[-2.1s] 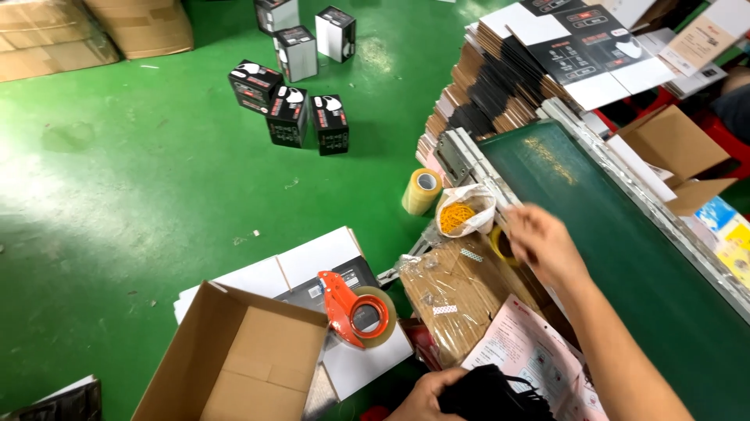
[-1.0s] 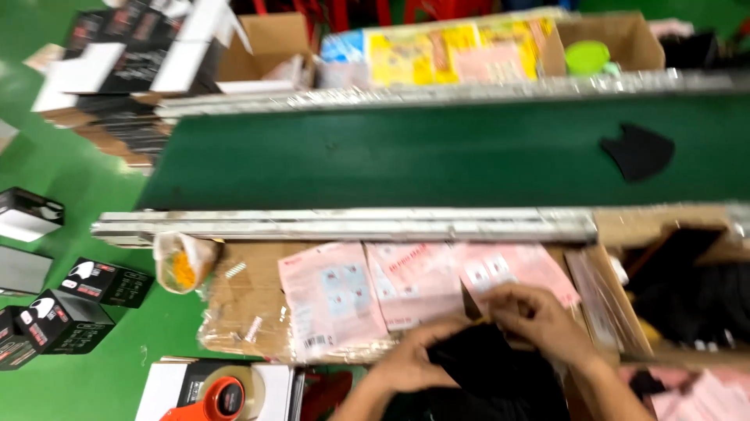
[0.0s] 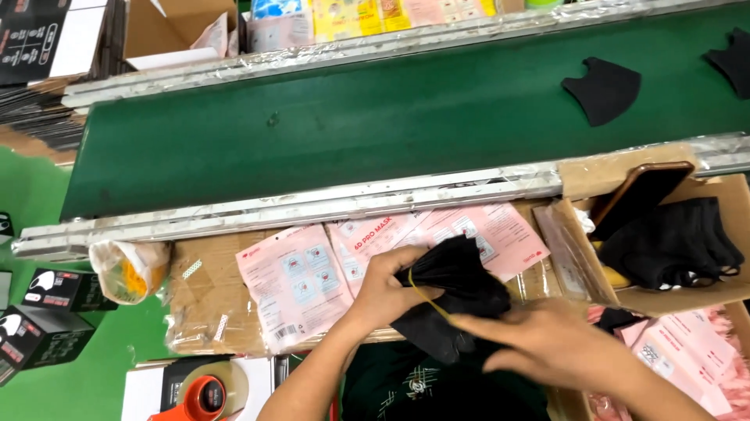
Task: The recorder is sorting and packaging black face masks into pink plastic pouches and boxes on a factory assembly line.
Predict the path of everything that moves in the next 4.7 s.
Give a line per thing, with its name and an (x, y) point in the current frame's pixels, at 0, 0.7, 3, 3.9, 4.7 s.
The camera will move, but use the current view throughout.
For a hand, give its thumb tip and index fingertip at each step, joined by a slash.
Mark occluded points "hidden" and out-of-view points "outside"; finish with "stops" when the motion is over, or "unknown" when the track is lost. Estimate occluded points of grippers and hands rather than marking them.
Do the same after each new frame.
thick bundle of black masks: (455, 292) (468, 275) hidden hidden hidden
yellow rubber band: (427, 297) (458, 294) hidden hidden hidden
pink mask pouch: (375, 240) (375, 240) (375, 240) (375, 240) (394, 283)
left hand: (435, 294)/(435, 262) (437, 285)/(428, 250) (496, 211)/(510, 171) (422, 328)/(412, 304) (368, 319)/(361, 280)
right hand: (489, 372)/(456, 319) (530, 286)/(537, 287) outside/(604, 420) (453, 300)/(446, 275) (450, 313)/(438, 310)

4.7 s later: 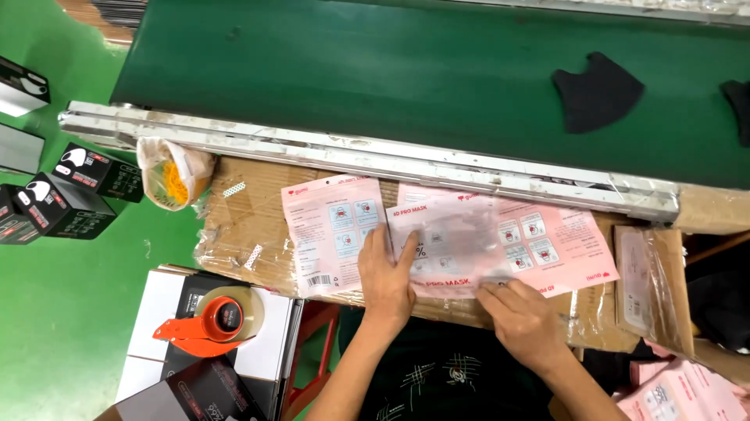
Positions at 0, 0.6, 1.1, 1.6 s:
pink mask pouch: (445, 246) (448, 236) (451, 247) (459, 236)
pink mask pouch: (551, 248) (551, 248) (551, 248) (574, 260)
left hand: (401, 274)/(408, 233) (406, 253)/(414, 246) (412, 264)/(386, 238) (446, 258)/(453, 235)
right hand: (490, 293)/(478, 286) (527, 289)/(540, 247) (497, 271)/(505, 241) (560, 302)/(573, 266)

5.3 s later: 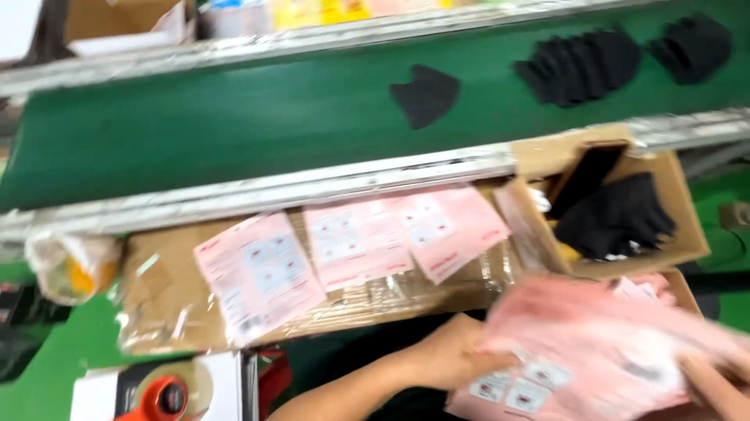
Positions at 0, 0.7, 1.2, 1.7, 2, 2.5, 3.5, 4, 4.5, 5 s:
stack of pink pouches: (592, 351) (410, 225) (410, 234) stops
stack of black masks: (579, 66) (579, 66) (579, 66) (547, 62) (528, 63) (397, 92) (348, 259) (342, 256) (347, 262) (308, 147)
left hand: (512, 375)/(509, 367) (390, 238)/(367, 218) (384, 242)/(357, 217) (333, 282)/(308, 262) (345, 288)/(329, 265) (341, 271)/(329, 248) unknown
right hand: (685, 367)/(695, 373) (433, 256)/(437, 228) (471, 164)/(476, 132) (512, 100)/(533, 55) (506, 72)/(513, 54) (379, 126)/(377, 89) (361, 278)/(355, 241) (352, 261)/(351, 253) (343, 266)/(339, 243) (390, 117)/(397, 100)

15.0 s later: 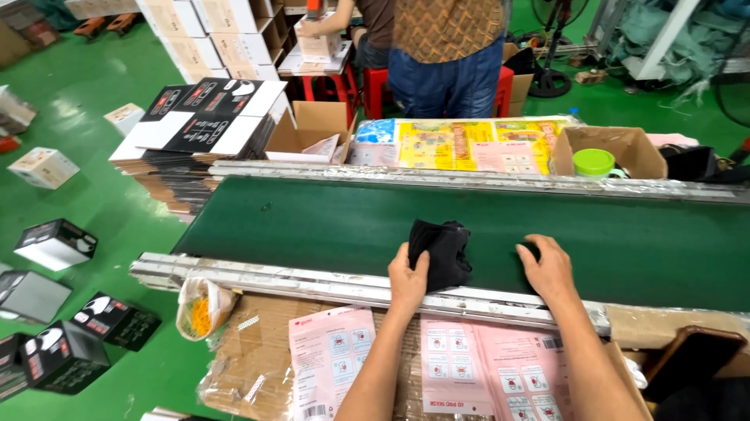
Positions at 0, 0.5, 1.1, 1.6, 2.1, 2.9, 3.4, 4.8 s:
stack of black masks: (441, 254) (441, 255) hidden hidden (413, 245) (416, 252) (398, 261) (411, 351)
right hand: (520, 246)/(528, 237) (521, 246)/(528, 236) (517, 247)/(527, 240) (522, 245)/(531, 237) (522, 244)/(530, 237) (700, 223)/(720, 213) outside (451, 342)/(440, 347)

